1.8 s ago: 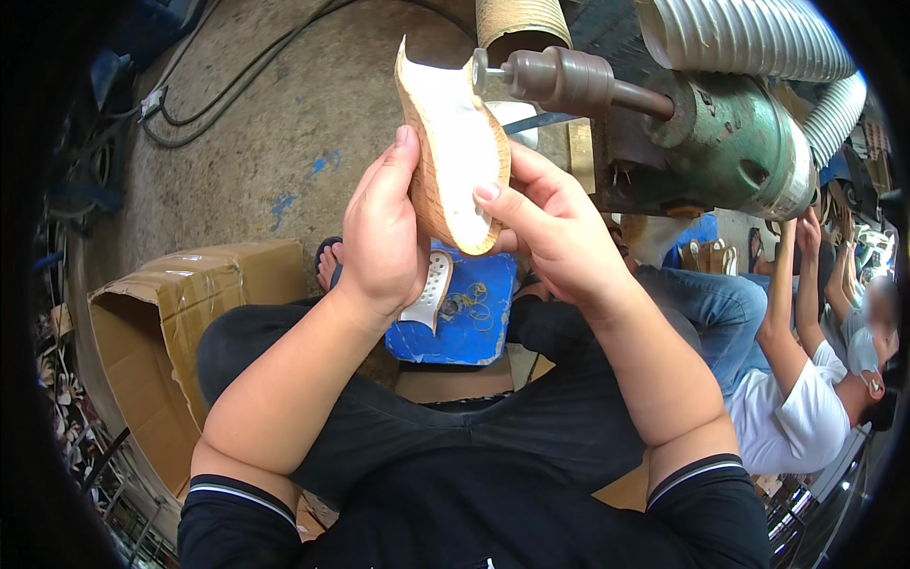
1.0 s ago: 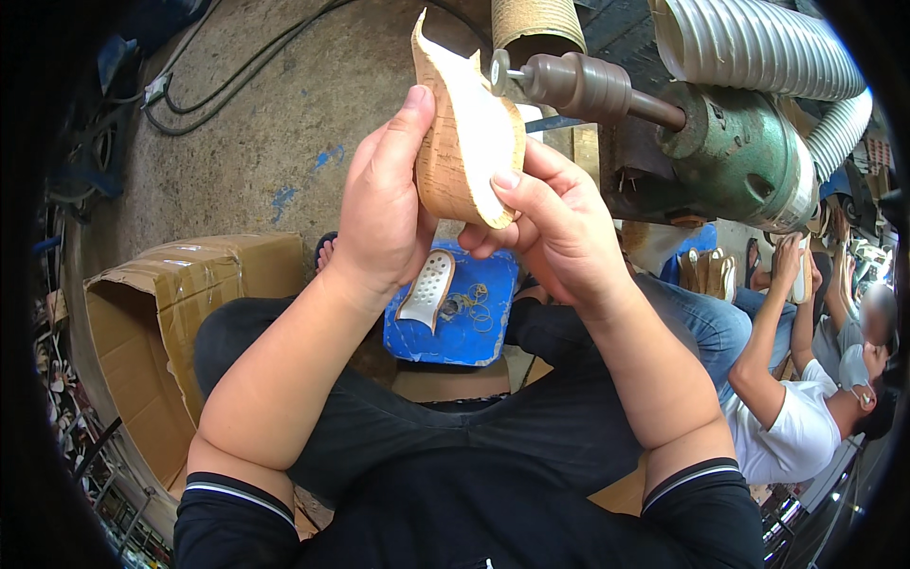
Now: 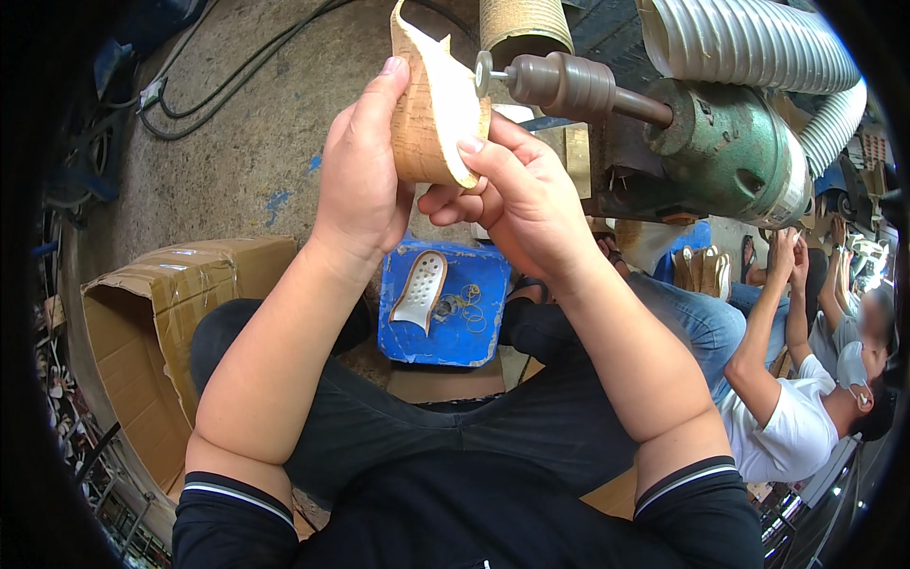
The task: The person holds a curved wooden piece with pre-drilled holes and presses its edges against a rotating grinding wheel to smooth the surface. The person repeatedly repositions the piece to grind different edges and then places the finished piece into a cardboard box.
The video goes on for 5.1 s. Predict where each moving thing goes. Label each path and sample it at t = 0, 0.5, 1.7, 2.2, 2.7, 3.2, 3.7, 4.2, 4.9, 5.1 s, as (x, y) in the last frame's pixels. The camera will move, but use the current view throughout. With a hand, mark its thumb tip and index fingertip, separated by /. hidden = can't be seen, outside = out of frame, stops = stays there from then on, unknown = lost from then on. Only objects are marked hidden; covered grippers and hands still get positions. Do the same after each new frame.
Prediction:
curved white heel piece with cork trim: (438, 107) (432, 95) (438, 111) (435, 97) (430, 79) (425, 62) (419, 47) (404, 41) (380, 45) (377, 65)
left hand: (389, 64)/(444, 77) (387, 53)/(439, 68) (387, 80)/(442, 79) (381, 63)/(444, 70) (382, 50)/(438, 54) (380, 38)/(428, 37) (376, 37)/(419, 30) (374, 42)/(414, 30) (386, 70)/(393, 38) (384, 88)/(389, 56)
right hand: (467, 137)/(434, 120) (463, 124)/(431, 109) (476, 173)/(459, 133) (470, 151)/(454, 113) (472, 129)/(449, 103) (467, 120)/(450, 95) (466, 115)/(448, 89) (474, 105)/(442, 93) (474, 107)/(441, 86) (463, 122)/(439, 100)

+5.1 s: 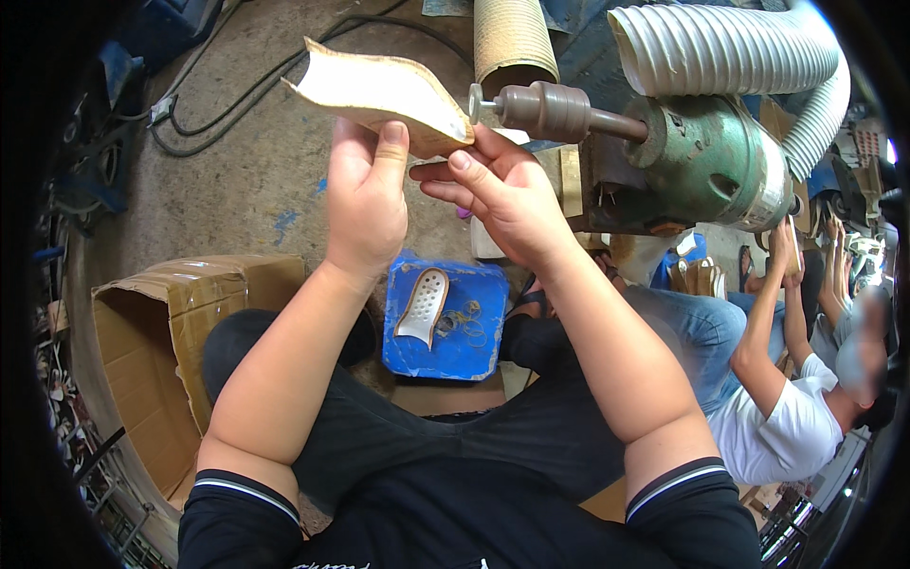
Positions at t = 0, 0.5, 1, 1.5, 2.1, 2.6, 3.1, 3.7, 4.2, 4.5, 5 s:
curved white heel piece with cork trim: (384, 95) (387, 109) (413, 105) (428, 109) (425, 104) (422, 100) (418, 95) (412, 90) (399, 81) (388, 79) (376, 86)
left hand: (391, 117)/(394, 87) (435, 144)/(422, 110) (422, 115)/(437, 99) (406, 100)/(444, 98) (404, 93)/(441, 90) (404, 95)/(438, 88) (405, 95)/(434, 87) (409, 95)/(432, 83) (421, 103)/(417, 79) (432, 111)/(413, 79) (440, 128)/(406, 89)
right hand: (460, 147)/(439, 127) (456, 158)/(450, 131) (458, 162)/(456, 140) (463, 157)/(459, 138) (460, 147)/(456, 134) (459, 145)/(453, 131) (459, 142)/(449, 129) (459, 140)/(448, 126) stops

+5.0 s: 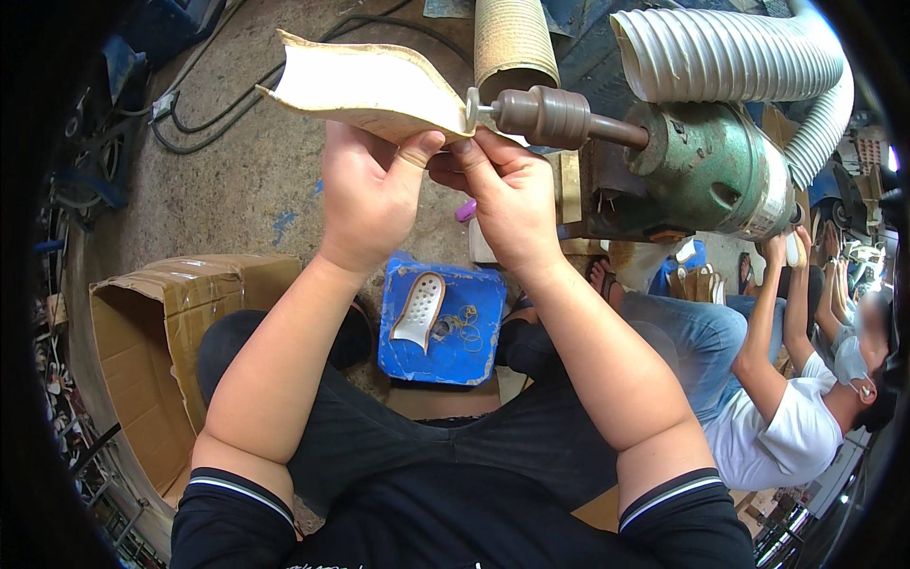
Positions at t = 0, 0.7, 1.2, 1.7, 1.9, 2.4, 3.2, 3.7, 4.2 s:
curved white heel piece with cork trim: (373, 88) (375, 105) (414, 168) (434, 204) (423, 218) (435, 205) (446, 188) (441, 159) (450, 130)
left hand: (437, 133)/(403, 92) (449, 140)/(443, 120) (451, 161)/(435, 127) (430, 195)/(416, 147) (382, 155)/(416, 136) (401, 133)/(439, 128) (411, 108)/(454, 119) (413, 88)/(450, 96) (411, 74)/(444, 81)
right hand: (459, 140)/(441, 129) (463, 134)/(443, 123) (469, 148)/(447, 140) (458, 183)/(446, 152) (445, 196)/(430, 164) (452, 232)/(469, 169) (468, 219)/(479, 152) (460, 188)/(477, 135) (472, 153)/(473, 130)

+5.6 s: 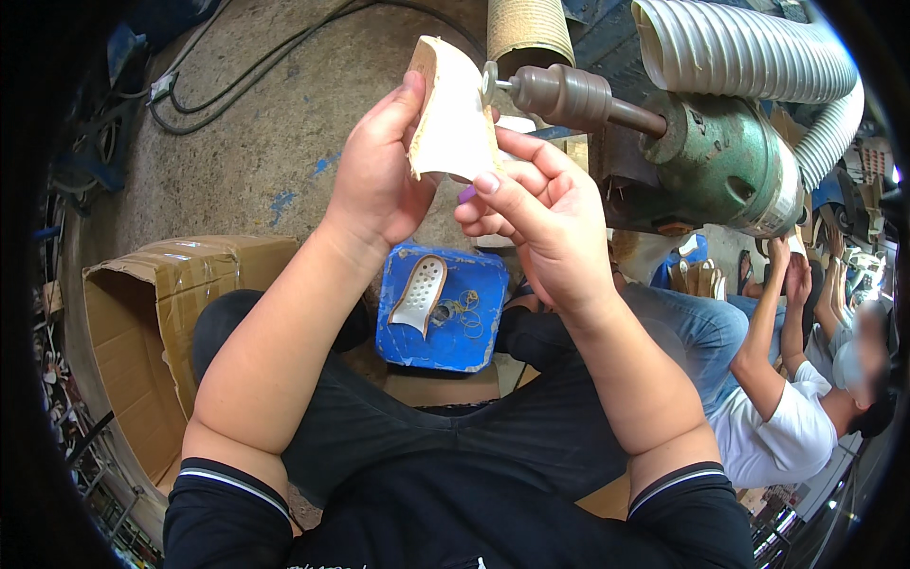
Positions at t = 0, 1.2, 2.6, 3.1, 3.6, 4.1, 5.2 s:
curved white heel piece with cork trim: (451, 114) (448, 119) (450, 83) (448, 73) (446, 67) (443, 65) (446, 55)
left hand: (409, 76)/(466, 84) (413, 86)/(463, 93) (417, 50)/(456, 48) (418, 44)/(453, 42) (418, 36)/(450, 39) (416, 41)/(442, 40) (410, 20)/(447, 17)
right hand: (487, 175)/(487, 136) (482, 171)/(482, 148) (517, 149)/(488, 125) (511, 132)/(486, 116) (506, 120)/(483, 111) (501, 115)/(479, 108) (510, 129)/(486, 109)

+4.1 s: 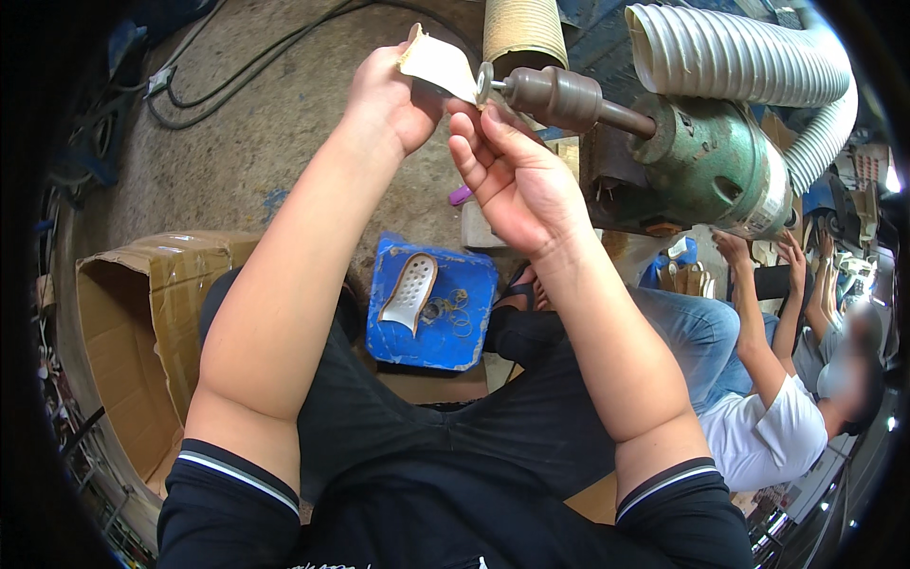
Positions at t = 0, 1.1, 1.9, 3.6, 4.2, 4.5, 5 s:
curved white heel piece with cork trim: (439, 65) (442, 54) (442, 49) (423, 214) (448, 251) (447, 261) (430, 284)
left hand: (413, 41)/(439, 41) (409, 20)/(445, 19) (415, 0)/(436, 13) (393, 154)/(466, 155) (409, 179)/(492, 182) (410, 180)/(496, 189) (410, 185)/(478, 178)
right hand: (494, 115)/(473, 108) (502, 128)/(480, 109) (503, 121)/(481, 104) (462, 284)/(454, 272) (484, 332)/(490, 317) (484, 333)/(491, 319) (476, 326)/(490, 318)

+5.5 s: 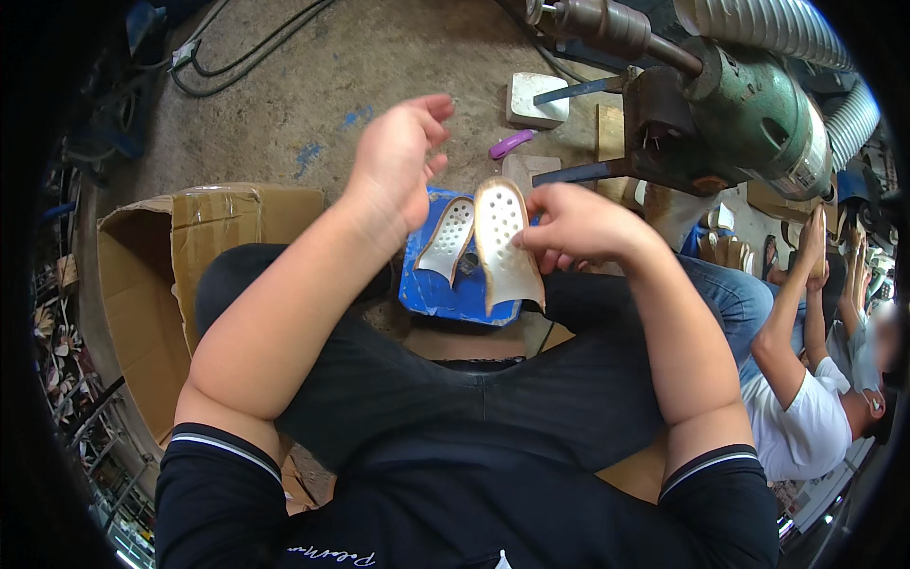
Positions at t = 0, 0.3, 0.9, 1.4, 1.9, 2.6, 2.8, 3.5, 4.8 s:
curved white heel piece with cork trim: (505, 245) (490, 269) (500, 276) stops
curved white heel piece with cork trim: (446, 239) (446, 239) (447, 245) (468, 136) (502, 125) (502, 117) (506, 112) (501, 90) (501, 52)
left hand: (441, 124)/(451, 103) (472, 110)/(486, 105) (457, 104)/(471, 102) (450, 89)/(497, 93) (435, 58)/(505, 61) (440, 56)/(525, 66) (442, 52)/(529, 64) (433, 35)/(523, 39) (445, 12)/(517, 12)
right hand: (525, 243)/(531, 237) (507, 268)/(522, 274) (476, 222)/(462, 203) (458, 172)/(500, 95) (521, 156)/(527, 92) (524, 149)/(523, 69) (535, 144)/(515, 69) (525, 118)/(513, 54) (520, 62)/(501, 36)

